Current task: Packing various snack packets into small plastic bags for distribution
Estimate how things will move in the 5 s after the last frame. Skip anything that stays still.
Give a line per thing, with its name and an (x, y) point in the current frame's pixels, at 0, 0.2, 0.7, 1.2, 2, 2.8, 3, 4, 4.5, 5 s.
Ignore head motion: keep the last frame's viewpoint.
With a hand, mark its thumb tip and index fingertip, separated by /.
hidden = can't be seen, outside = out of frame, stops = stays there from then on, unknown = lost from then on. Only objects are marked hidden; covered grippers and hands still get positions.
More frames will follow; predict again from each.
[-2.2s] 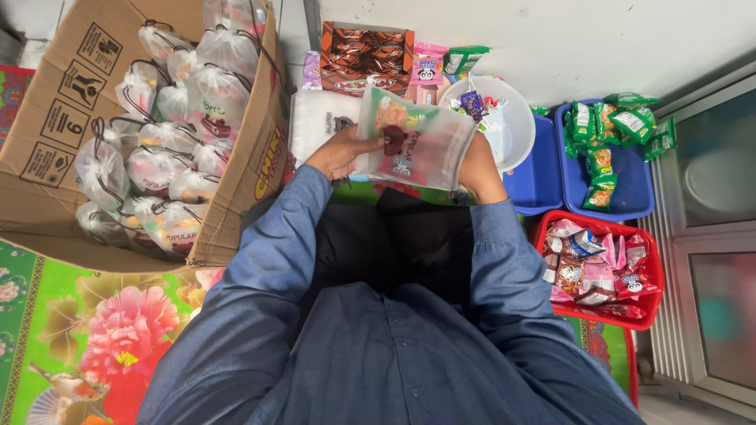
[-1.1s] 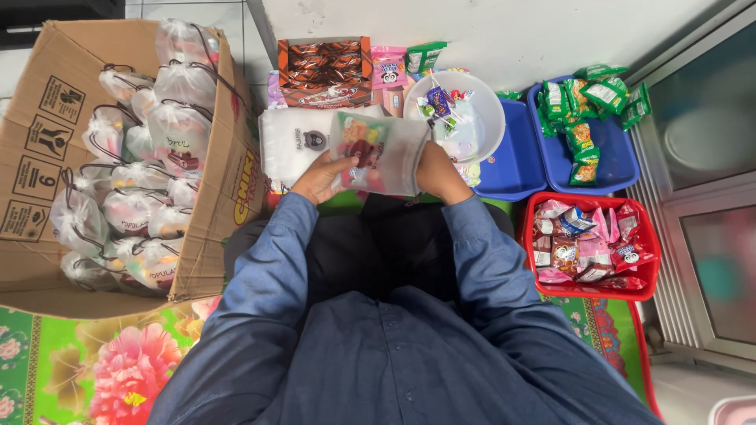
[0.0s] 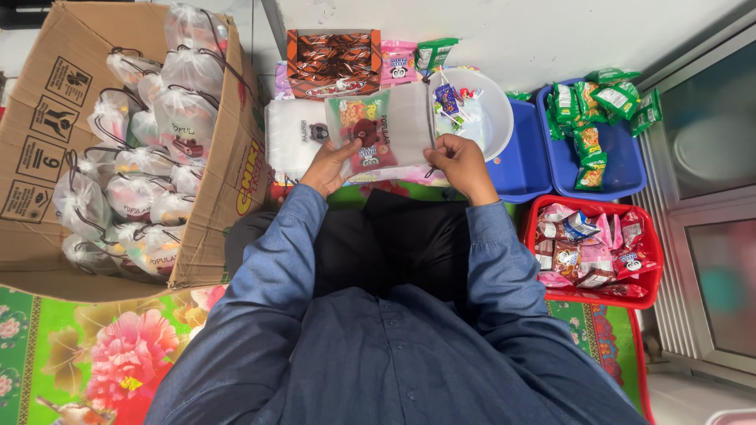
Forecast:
frosted drawstring bag with bear print: (379, 130) (378, 127) (375, 129) (381, 133) (360, 139) (328, 134) (326, 131) (337, 140) (371, 134) (371, 137)
pink panda snack packet: (371, 155) (374, 151) (366, 152) (370, 156) (344, 162) (323, 164) (323, 161) (336, 169) (358, 164) (357, 169)
brown and orange snack packet: hidden hidden hidden hidden hidden (353, 60) (358, 45) (369, 133) hidden hidden
left hand: (361, 142)/(357, 131) (360, 138)/(358, 127) (356, 139)/(354, 130) (360, 147)/(355, 131) (333, 145)/(336, 144) (307, 150)/(307, 144) (307, 151)/(305, 139) (324, 159)/(325, 144) (346, 150)/(349, 143) (344, 152)/(350, 149)
right hand: (426, 156)/(427, 156) (429, 152)/(432, 146) (480, 128)/(476, 118) (453, 117)/(448, 109) (427, 75)/(419, 70) (358, 63)/(357, 55) (363, 57)/(367, 45) (381, 139)/(382, 137) (423, 123)/(415, 115) (429, 136)/(429, 130)

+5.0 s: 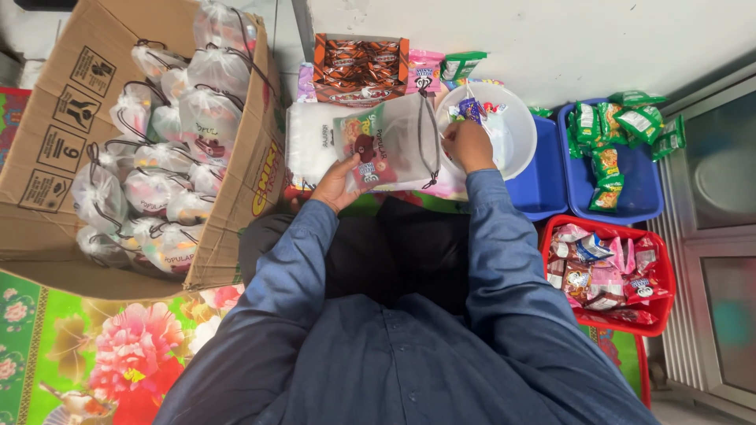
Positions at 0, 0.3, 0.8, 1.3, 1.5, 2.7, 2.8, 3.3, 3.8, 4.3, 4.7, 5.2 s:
frosted drawstring bag with bear print: (386, 142) (386, 144) (382, 152) (387, 133) (394, 126) (398, 138) (398, 139) (396, 141) (404, 134) (409, 143) (365, 131) (211, 124)
small wrapped lollipop: (450, 138) (473, 124) (409, 142) hidden hidden hidden hidden hidden hidden hidden hidden hidden
left hand: (358, 154)/(364, 152) (357, 155)/(366, 155) (356, 161)/(369, 160) (357, 150)/(374, 147) (366, 148)/(385, 143) (357, 123)/(351, 115) (349, 121)/(344, 114) (313, 107)/(307, 111) (398, 149)/(379, 113) (397, 136)/(389, 109) (357, 110)/(350, 93) (182, 110)/(172, 100)
right hand: (444, 143)/(444, 137) (484, 111)/(488, 106) (415, 146)/(415, 136) (411, 162)/(440, 128) (432, 146)/(443, 125) (463, 133)/(466, 127) (469, 135)/(471, 128) (510, 139)/(510, 138) (417, 149)/(433, 125) (427, 131)/(434, 120) (386, 119)/(389, 111) (233, 116)/(236, 106)

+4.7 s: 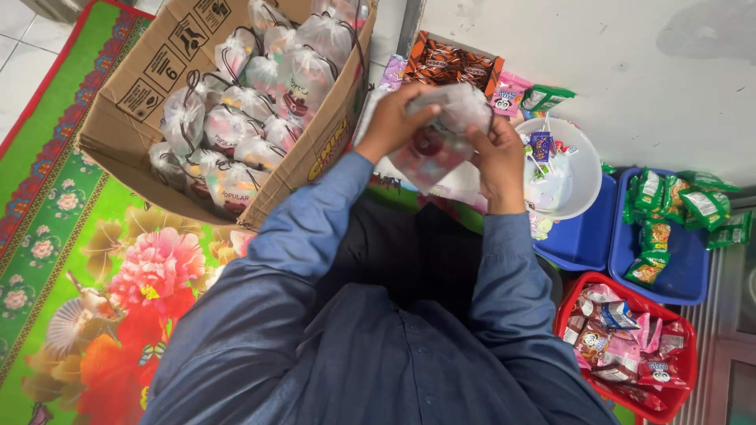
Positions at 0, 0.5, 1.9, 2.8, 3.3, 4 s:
frosted drawstring bag with bear print: (441, 132) (310, 83) (279, 103) stops
red basket of snack packets: (626, 346) (626, 346) (626, 346) (629, 343) (612, 332) (647, 330)
left hand: (443, 109)/(441, 92) (296, 61)/(292, 49) (432, 139)/(453, 104) (603, 308)/(613, 283) (595, 320)/(565, 288) (585, 297)/(568, 271)
right hand: (466, 126)/(471, 119) (337, 80)/(341, 72) (613, 246)/(616, 241) (584, 352)/(607, 352) (590, 363)/(620, 406) (655, 377)/(677, 383)

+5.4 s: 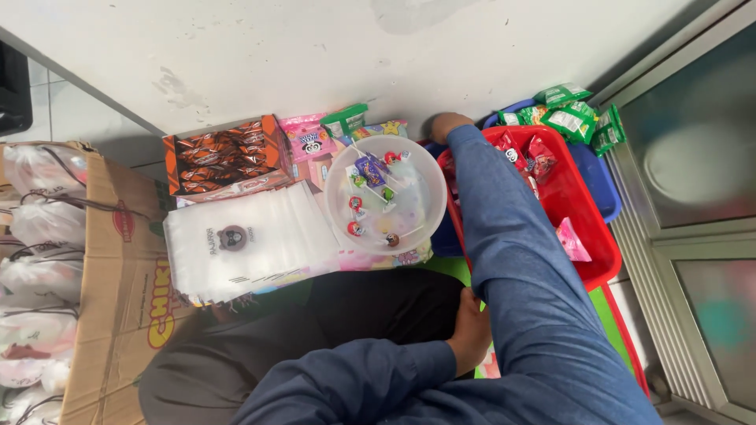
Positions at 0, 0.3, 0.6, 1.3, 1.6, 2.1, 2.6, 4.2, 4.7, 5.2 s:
red basket of snack packets: (549, 207) (552, 202) (553, 200) (506, 204) (491, 192) (493, 204) (487, 213) (487, 209) (475, 194) (475, 194)
empty blue plastic basket: (445, 236) (445, 236) (445, 236) (445, 236) (445, 236) (492, 273) (479, 271) (514, 321) stops
left hand: (496, 302)/(486, 294) (484, 301)/(481, 284) (484, 304)/(480, 283) (482, 278)/(473, 278) (467, 256)/(454, 251) (463, 253)/(452, 246) (462, 250)/(451, 245) (471, 246)/(463, 243) (459, 256)/(464, 237) (462, 245)/(466, 249)
right hand: (433, 135)/(439, 136) (435, 138)/(438, 139) (436, 131)/(442, 136) (606, 127)/(610, 147) (585, 192)/(590, 179) (496, 250)/(496, 248) (486, 249)/(482, 247) (538, 242)/(545, 243) (522, 221)/(526, 220) (527, 233)/(525, 226)

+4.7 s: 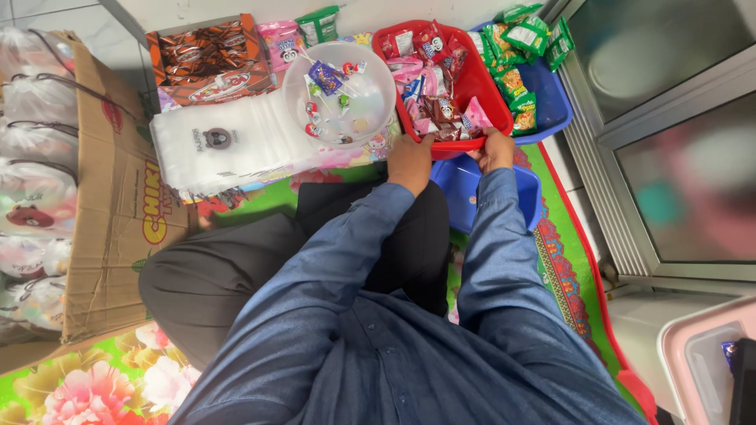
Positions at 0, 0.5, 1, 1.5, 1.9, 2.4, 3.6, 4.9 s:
red basket of snack packets: (439, 87) (439, 80) (442, 81) (445, 92) (436, 87) (443, 88) (430, 103) (419, 86)
empty blue plastic basket: (475, 194) (475, 194) (485, 196) (539, 212) (531, 201) stops
left hand: (428, 150)/(432, 135) (431, 142)/(435, 147) (428, 149)/(434, 152) (436, 158)/(436, 164) (426, 156)/(425, 163) (449, 175)/(460, 148) (424, 163)/(429, 159) (197, 192)/(202, 197)
right hand: (485, 126)/(490, 130) (488, 129)/(488, 128) (423, 182)/(432, 175) (482, 222)/(489, 215) (475, 165)/(488, 164) (473, 148)/(480, 151) (441, 156)/(452, 160) (464, 137)/(493, 136)

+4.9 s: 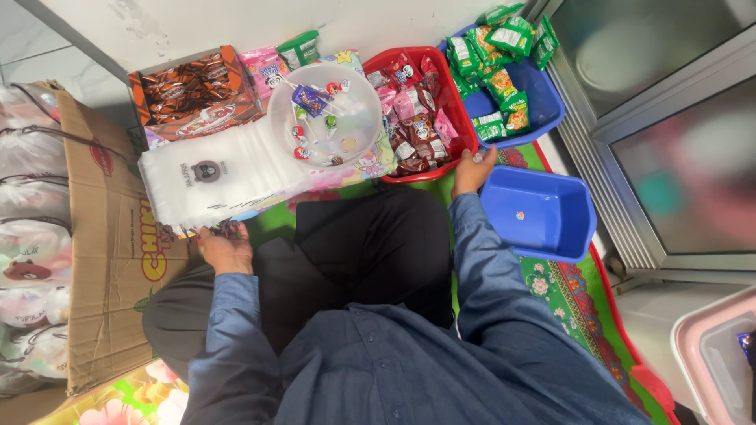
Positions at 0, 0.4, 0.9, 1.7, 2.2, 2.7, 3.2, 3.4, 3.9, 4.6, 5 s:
frosted drawstring bag with bear print: hidden hidden (153, 182) (153, 182) (153, 182) (153, 182) (150, 185) (107, 197) outside outside (125, 177)
left hand: (201, 229)/(206, 233) (208, 225)/(205, 232) (208, 222)/(184, 229) (194, 109)/(198, 89) (207, 96)/(211, 79) (264, 165)/(251, 159) (178, 182)/(162, 162) (177, 170)/(160, 150) (256, 175)/(235, 153) (210, 166)/(187, 144) (288, 172)/(275, 150)
right hand: (463, 148)/(491, 145) (366, 114)/(372, 106) (366, 120)/(375, 109) (353, 118)/(352, 93) (365, 126)/(363, 104) (335, 137)/(331, 118) (337, 153)/(331, 135) (311, 149)/(302, 131) (258, 158)/(250, 148) (293, 132)/(291, 122) (294, 166)/(284, 161)

